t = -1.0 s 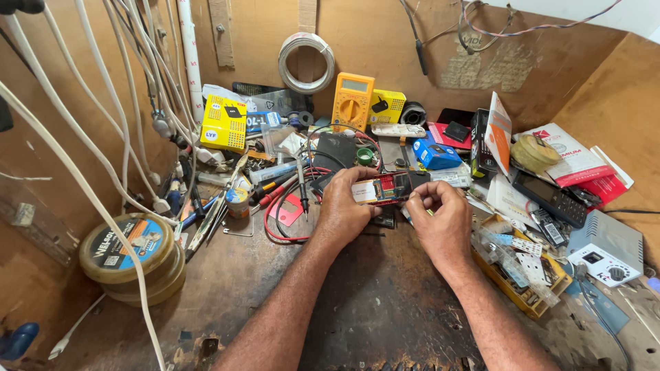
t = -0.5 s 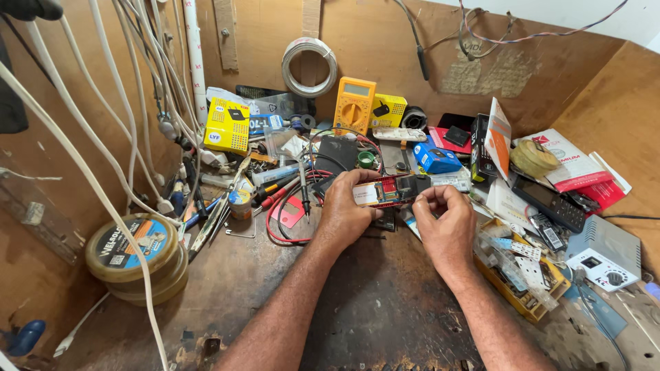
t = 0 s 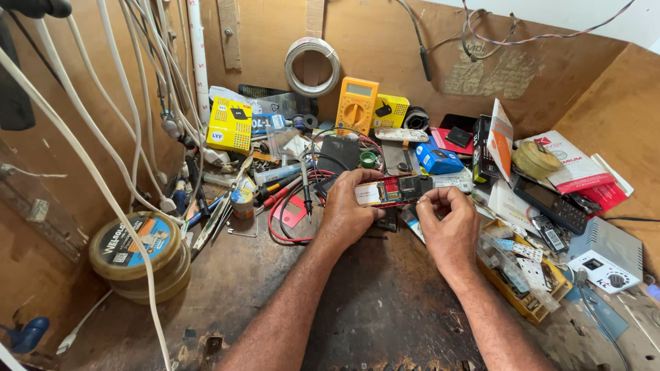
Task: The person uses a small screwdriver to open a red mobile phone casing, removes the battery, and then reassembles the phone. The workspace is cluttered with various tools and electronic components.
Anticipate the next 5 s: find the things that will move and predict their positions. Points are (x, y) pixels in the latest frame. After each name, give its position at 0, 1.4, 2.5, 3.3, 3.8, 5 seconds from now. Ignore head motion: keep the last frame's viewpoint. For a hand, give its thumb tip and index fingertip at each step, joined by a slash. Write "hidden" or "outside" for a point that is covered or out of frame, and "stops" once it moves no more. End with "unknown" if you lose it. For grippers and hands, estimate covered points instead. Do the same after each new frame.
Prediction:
red mobile phone: (387, 192) (385, 179) (369, 170) stops
left hand: (382, 215)/(377, 177) (376, 183)/(341, 147) (368, 182)/(364, 152) (369, 183)/(366, 152) (371, 182)/(367, 151) (376, 181)/(371, 164)
right hand: (423, 199)/(428, 200) (405, 186)/(407, 177) (386, 189)/(387, 181) (388, 189)/(388, 182) stops

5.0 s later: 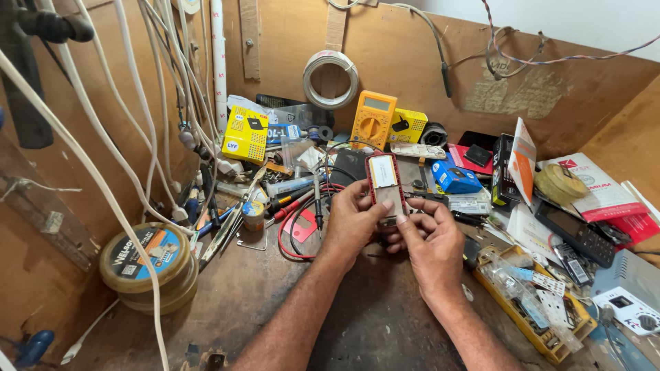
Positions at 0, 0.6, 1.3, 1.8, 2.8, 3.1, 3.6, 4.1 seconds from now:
red mobile phone: (386, 191) (398, 203) (401, 207) (402, 208) (395, 203) (433, 192) (427, 211) (411, 242)
left hand: (390, 202)/(385, 184) (397, 212)/(398, 189) (399, 210)/(402, 192) (400, 212)/(403, 193) (378, 190)/(395, 191) (376, 185)/(391, 200) (399, 200)/(408, 206) (407, 207)/(412, 213)
right hand: (402, 217)/(408, 203) (417, 199)/(430, 180) (402, 206)/(420, 177) (405, 200)/(425, 177) (396, 242)/(401, 211) (460, 198)/(460, 190) (462, 201)/(458, 195) (435, 210)/(430, 202)

